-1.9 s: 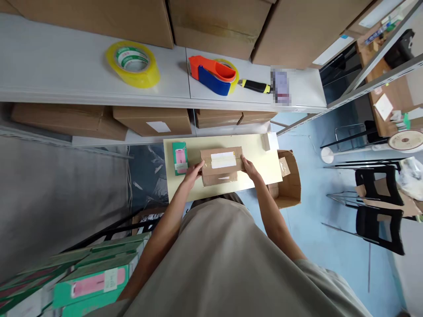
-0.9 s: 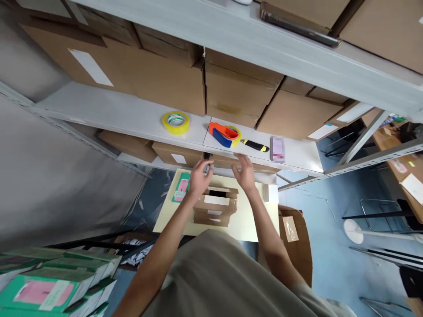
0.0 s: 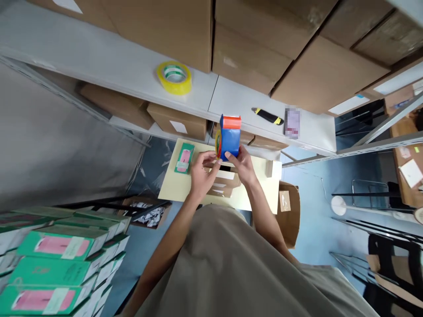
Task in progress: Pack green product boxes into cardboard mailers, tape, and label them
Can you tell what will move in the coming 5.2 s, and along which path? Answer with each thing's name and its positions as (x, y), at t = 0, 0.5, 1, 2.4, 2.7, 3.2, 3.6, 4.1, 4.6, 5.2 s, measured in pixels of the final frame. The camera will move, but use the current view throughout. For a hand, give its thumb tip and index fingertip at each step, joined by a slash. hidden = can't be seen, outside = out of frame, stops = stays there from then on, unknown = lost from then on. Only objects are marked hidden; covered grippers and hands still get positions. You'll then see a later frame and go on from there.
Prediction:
orange and blue tape dispenser: (229, 138) (225, 166) (220, 180) (233, 186) (234, 166) (228, 170) (225, 172) (225, 175) (229, 175) (263, 184)
left hand: (219, 160)/(216, 155) (219, 183)/(217, 181) (210, 176)/(212, 171) (201, 169)/(199, 170) (198, 162)/(194, 165) (197, 166)/(194, 169) (197, 167)/(194, 170) (200, 171)/(197, 171) (202, 171)/(199, 173) unknown
right hand: (225, 149)/(228, 144) (220, 175)/(218, 173) (216, 197)/(220, 189) (230, 192)/(241, 192) (232, 172)/(244, 173) (225, 175)/(235, 176) (222, 178)/(233, 177) (222, 181)/(232, 179) (222, 183)/(229, 181) (254, 189)/(264, 190)

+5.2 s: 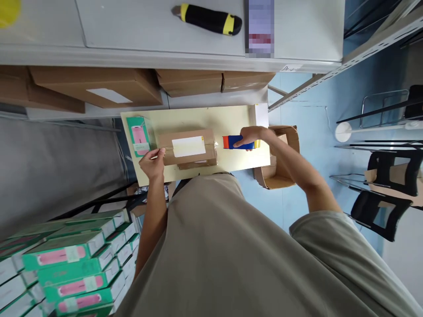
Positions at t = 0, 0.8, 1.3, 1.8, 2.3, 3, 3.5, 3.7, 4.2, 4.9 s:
brown cardboard mailer box: (189, 148) (189, 148) (192, 148) (192, 148) (190, 143) (188, 138) (190, 150) (191, 152) (195, 158) (37, 297)
right hand: (230, 152)/(244, 149) (237, 146)/(239, 143) (201, 144)/(216, 135) (210, 143)/(214, 141) (206, 153)/(210, 156) (217, 142)/(212, 146) (199, 153)/(216, 136) (202, 155)/(214, 135) (221, 150)/(223, 157) (39, 283)/(98, 249)

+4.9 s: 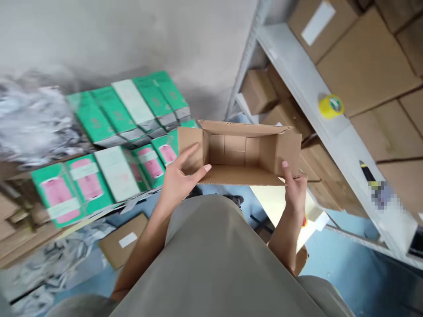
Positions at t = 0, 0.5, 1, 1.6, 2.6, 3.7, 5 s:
brown cardboard mailer box: (239, 154) (154, 141) (165, 140) (156, 140) (156, 136) (146, 134) (157, 135)
large crumpled white paper: hidden hidden hidden hidden hidden outside (164, 137)
left hand: (210, 164)/(201, 145) (111, 162)/(97, 144) (78, 150)/(72, 154) (45, 145)/(54, 147) (44, 161)/(29, 166) outside outside
right hand: (282, 162)/(280, 174) (193, 128)/(203, 134) (186, 124)/(200, 132) (187, 121)/(200, 136) (177, 116)/(193, 129) (178, 115)/(192, 130) (180, 116)/(198, 131)

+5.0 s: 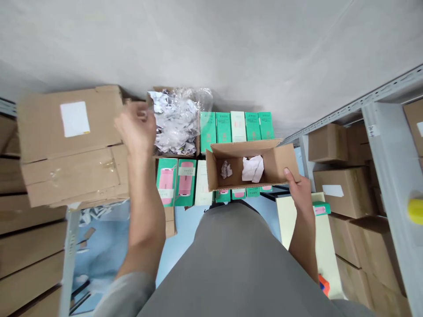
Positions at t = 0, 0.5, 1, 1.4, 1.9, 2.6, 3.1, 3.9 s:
brown cardboard mailer box: (248, 166) (246, 166) (242, 164) (245, 165) (258, 180) (333, 249) (331, 260) (329, 258)
small crumpled paper wad: (226, 169) (226, 169) (229, 169) (230, 170) (241, 171) (318, 227) (321, 242) (312, 234)
large crumpled white paper: (252, 169) (252, 168) (255, 168) (258, 170) (271, 179) (334, 256) (330, 268) (328, 267)
small crumpled paper wad: hidden hidden hidden (239, 173) (244, 182) (312, 234) (315, 247) (308, 240)
right hand: (284, 169)/(285, 181) (284, 169)/(283, 182) (285, 169)/(281, 178) (285, 170)/(278, 177) (303, 196)/(297, 209) (351, 289)/(335, 292) (346, 296)/(329, 290) (336, 288)/(334, 285)

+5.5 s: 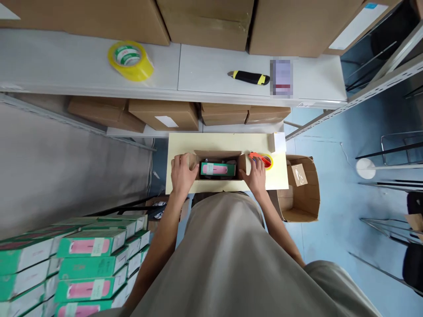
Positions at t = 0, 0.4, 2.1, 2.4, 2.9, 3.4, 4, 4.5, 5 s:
brown cardboard mailer box: (219, 166) (219, 169) outside outside outside outside outside outside outside
green product box with pink picture: (217, 169) (217, 169) outside outside outside outside outside outside outside
left hand: (195, 165)/(191, 154) (194, 170)/(193, 173) outside outside outside outside outside unknown
right hand: (242, 168)/(247, 157) (241, 169)/(244, 178) outside/(33, 305) outside outside outside outside/(34, 304) outside/(30, 306) outside

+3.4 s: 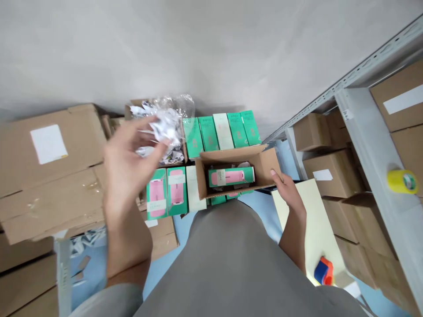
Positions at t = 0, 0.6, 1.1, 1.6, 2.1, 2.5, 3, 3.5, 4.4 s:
brown cardboard mailer box: (235, 173) (236, 174) (236, 173) (235, 174) (234, 173) (233, 173) (252, 184) (320, 235) (330, 243)
green product box with pink picture: (231, 176) (233, 177) (232, 177) (231, 176) (233, 177) (234, 177) (254, 185) (314, 231) (329, 243)
small crumpled paper wad: (166, 129) (220, 188) (220, 188) (219, 188) (220, 188) (222, 188) (238, 193) (302, 228) (321, 235)
small crumpled paper wad: hidden hidden hidden hidden (230, 161) (242, 182) (260, 194) (316, 242) (327, 247)
left hand: (166, 140)/(156, 118) (167, 144)/(165, 136) unknown

